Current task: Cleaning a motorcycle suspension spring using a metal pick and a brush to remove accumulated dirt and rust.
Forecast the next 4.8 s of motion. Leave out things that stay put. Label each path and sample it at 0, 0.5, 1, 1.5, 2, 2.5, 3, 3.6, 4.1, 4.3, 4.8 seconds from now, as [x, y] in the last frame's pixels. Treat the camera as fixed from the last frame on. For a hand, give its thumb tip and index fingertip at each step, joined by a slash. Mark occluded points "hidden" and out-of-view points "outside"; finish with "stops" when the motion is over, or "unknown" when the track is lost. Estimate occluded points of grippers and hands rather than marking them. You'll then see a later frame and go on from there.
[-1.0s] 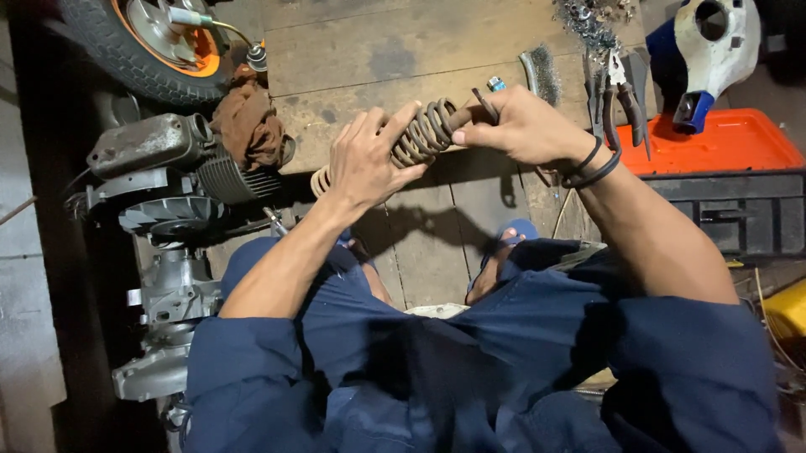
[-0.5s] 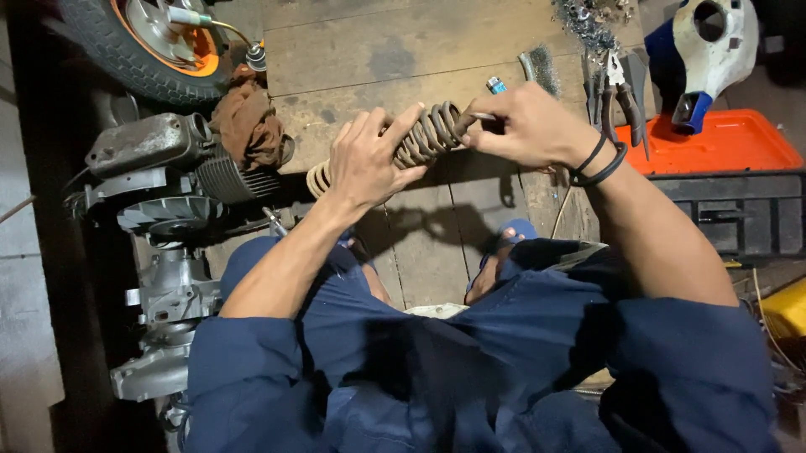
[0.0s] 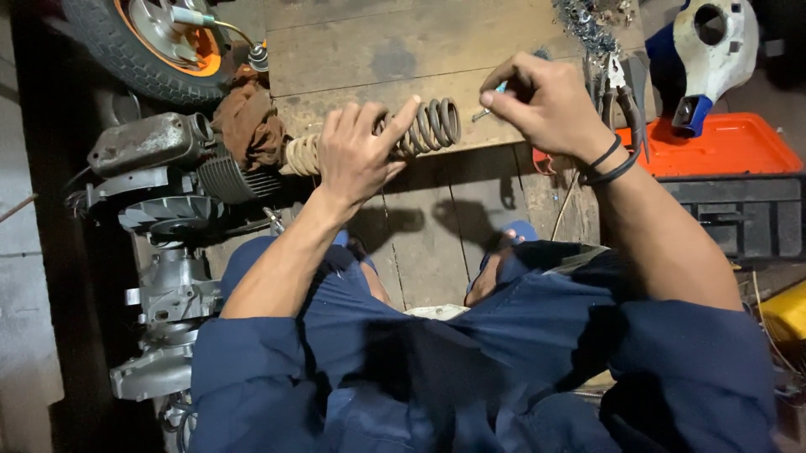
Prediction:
rusty coil suspension spring: [373, 140] [384, 119] [360, 123] [362, 136] [357, 136] [365, 133] [360, 132] [364, 130] [361, 132] [362, 134] [370, 135]
long thin metal pick rod: [544, 111] [557, 90] [548, 88] [583, 95] [573, 115] [545, 138] [587, 117] [576, 104] [576, 114] [554, 121] [513, 158]
left hand: [389, 120]/[408, 99] [402, 119]/[406, 109] [404, 107]/[412, 116] [393, 114]/[418, 116] [396, 118]/[423, 120] [404, 123]/[418, 129] [394, 122]/[423, 126] [397, 118]/[419, 128] [403, 123]/[423, 133] [401, 124]/[422, 136] [412, 131]/[404, 119]
right hand: [482, 96]/[489, 94] [513, 62]/[505, 87] [488, 104]/[487, 93] [467, 146]/[492, 131] [471, 144]/[475, 135] [463, 169]/[479, 154] [462, 154]/[492, 150] [455, 167]/[494, 147] [459, 158]/[485, 163] [456, 170]/[483, 161] [452, 179]/[475, 168]

